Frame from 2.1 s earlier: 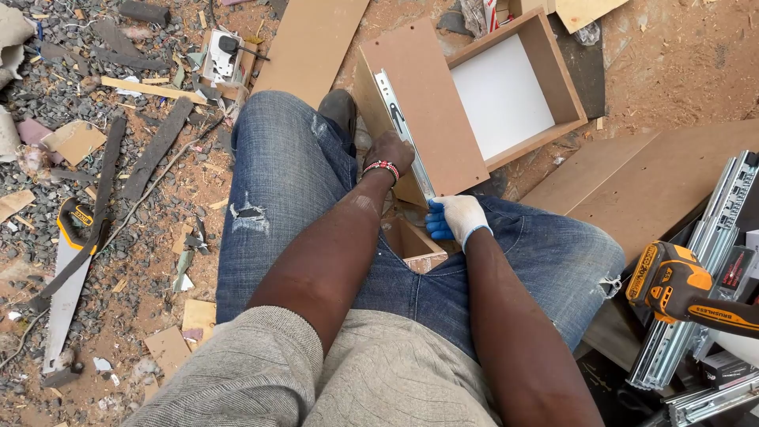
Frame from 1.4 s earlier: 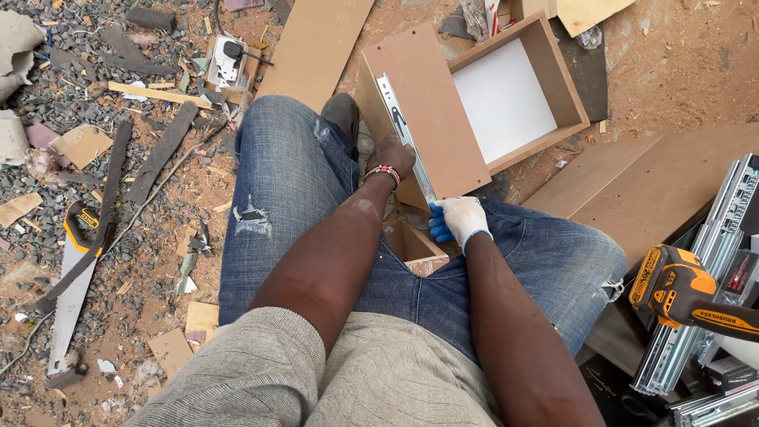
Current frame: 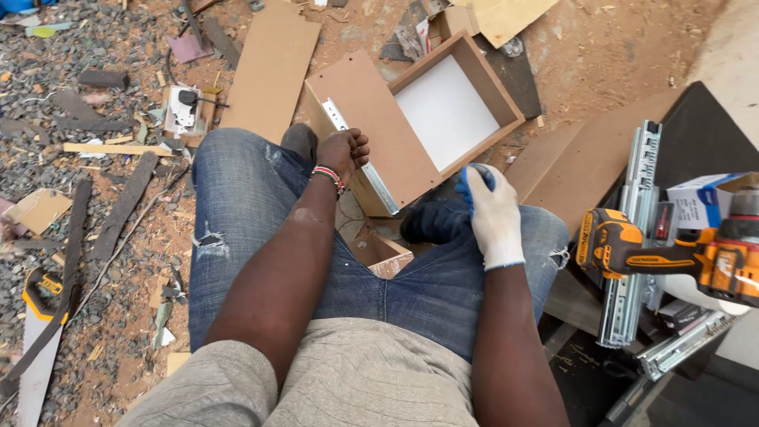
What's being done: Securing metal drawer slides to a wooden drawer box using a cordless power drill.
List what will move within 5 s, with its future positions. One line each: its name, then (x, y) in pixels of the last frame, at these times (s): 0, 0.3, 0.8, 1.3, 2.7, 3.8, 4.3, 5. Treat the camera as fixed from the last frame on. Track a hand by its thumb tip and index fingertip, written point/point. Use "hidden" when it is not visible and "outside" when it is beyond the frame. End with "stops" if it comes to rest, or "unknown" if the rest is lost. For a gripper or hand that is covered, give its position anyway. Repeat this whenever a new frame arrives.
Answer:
orange cordless drill: (676, 255) (676, 255) (699, 244) (506, 204) (471, 204) (475, 204) (471, 202) (465, 176)
left hand: (354, 144)/(356, 132) (376, 147)/(383, 132) (374, 145)/(387, 141) (359, 121)/(370, 147) (380, 131)/(366, 167) (382, 128)/(370, 171) (388, 130)/(377, 171) (392, 128)/(415, 164)
right hand: (466, 168)/(465, 166) (670, 318)/(689, 318) (684, 235)/(695, 231) (479, 214)/(490, 231) (443, 219)/(463, 197) (448, 226)/(476, 190) (441, 217)/(466, 194) (450, 197)/(469, 190)

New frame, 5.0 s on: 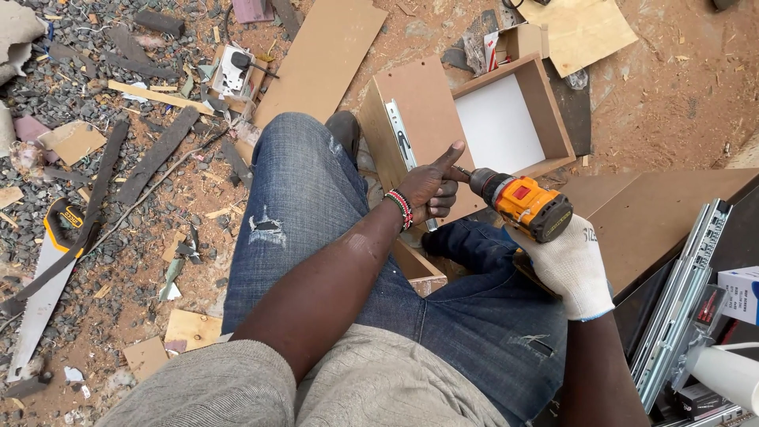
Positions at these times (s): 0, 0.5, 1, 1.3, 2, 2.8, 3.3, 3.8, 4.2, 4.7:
orange cordless drill: (524, 206) (523, 191) (489, 222) (481, 221) (477, 216) stops
small dark screw: (458, 166) (457, 165) (437, 209) hidden hidden hidden hidden hidden hidden hidden
left hand: (458, 141)/(470, 181) (426, 169)/(412, 179) (413, 190)/(405, 191) stops
right hand: (507, 226)/(524, 220) (514, 213)/(527, 202) (499, 235)/(503, 231) (495, 234)/(497, 230) (488, 231)/(493, 227) stops

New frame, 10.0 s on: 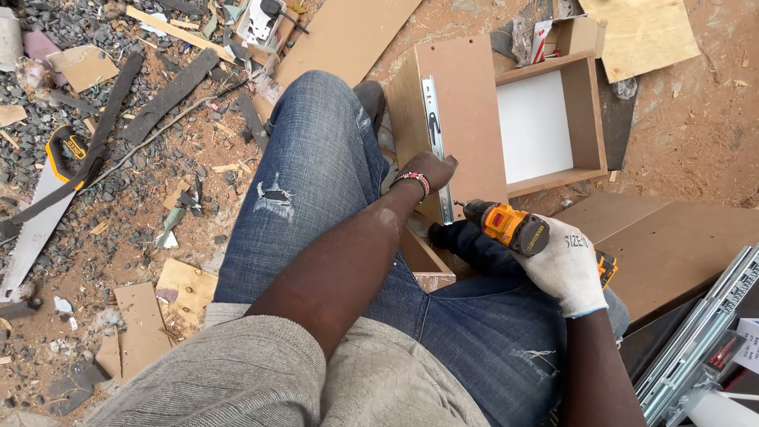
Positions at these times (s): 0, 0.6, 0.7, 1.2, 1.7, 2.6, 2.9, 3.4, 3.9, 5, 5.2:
orange cordless drill: (512, 229) (538, 224) (539, 225) (531, 222) (539, 224) (554, 218) (555, 218) (557, 217) (554, 223) (544, 227) (547, 227)
small dark screw: (457, 203) (473, 177) (473, 176) hidden hidden (484, 170) (482, 170) (486, 166) (485, 170) stops
left hand: (450, 161)/(440, 175) (468, 159)/(478, 172) (462, 150)/(475, 165) (471, 148)/(490, 165) (467, 147)/(485, 163) (479, 156)/(485, 167) (479, 159)/(485, 164) (481, 159)/(486, 156) (486, 160)/(487, 160) (482, 154)/(484, 165) (470, 142)/(478, 169)
right hand: (518, 243)/(524, 244) (533, 240)/(545, 231) (531, 241)/(544, 231) (529, 236)/(540, 226) (532, 238)/(543, 232) (535, 230)/(556, 228) (535, 232)/(555, 229) (539, 235)/(560, 227) (536, 240)/(556, 231) stops

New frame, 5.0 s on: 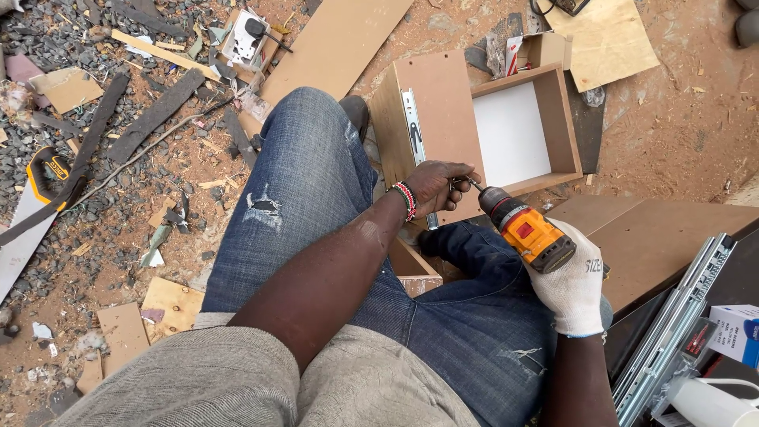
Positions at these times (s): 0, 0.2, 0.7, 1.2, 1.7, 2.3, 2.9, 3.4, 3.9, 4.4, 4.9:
orange cordless drill: (530, 232) (533, 233) (501, 233) (491, 227) (485, 227) stops
small dark screw: (468, 179) (472, 182) (448, 207) (440, 215) hidden hidden hidden hidden hidden hidden hidden
left hand: (469, 164)/(471, 175) (458, 153)/(466, 179) (426, 199)/(416, 199) stops
right hand: (522, 248)/(536, 230) (525, 250)/(537, 232) (509, 246)/(513, 246) (497, 242)/(506, 242) (496, 244)/(505, 242) (493, 239)/(504, 245) (490, 242)/(500, 241) (494, 243)/(498, 242) (491, 240)/(494, 239) stops

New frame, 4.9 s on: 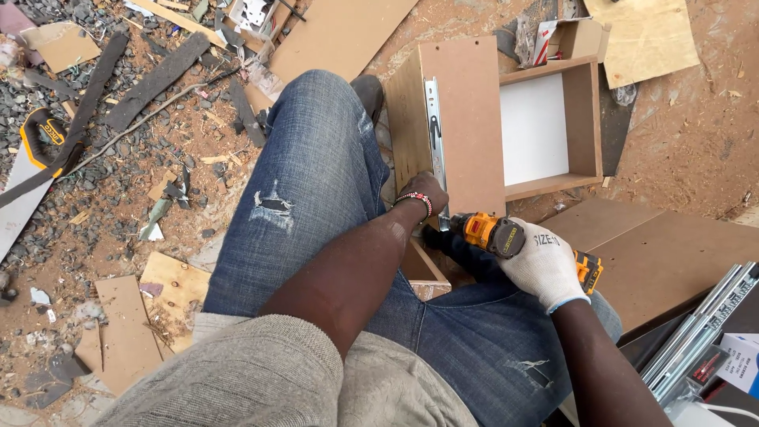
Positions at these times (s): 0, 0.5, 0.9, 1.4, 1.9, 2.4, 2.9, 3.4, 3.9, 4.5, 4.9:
orange cordless drill: (495, 235) (491, 234) (492, 232) (509, 230) (548, 208) (530, 223) (502, 227) (479, 215) (479, 216) (492, 227) (492, 231)
left hand: (437, 195)/(432, 194) (438, 196)/(432, 194) (440, 195)/(431, 190) (438, 185)/(422, 179) (437, 224)/(419, 204) (440, 223)/(422, 206) (429, 172)/(405, 170) (424, 172)/(414, 178) (423, 170)/(416, 173) (428, 165)/(416, 165) (425, 163)/(413, 163)
right hand: (503, 247)/(506, 243) (500, 242)/(503, 239) (502, 244)/(505, 239) (516, 238)/(514, 234) (544, 228)/(550, 226) (527, 241)/(531, 232) (498, 247)/(508, 242) (477, 234)/(493, 235) (480, 231)/(491, 231) (497, 237)/(499, 238) (501, 241)/(500, 246)

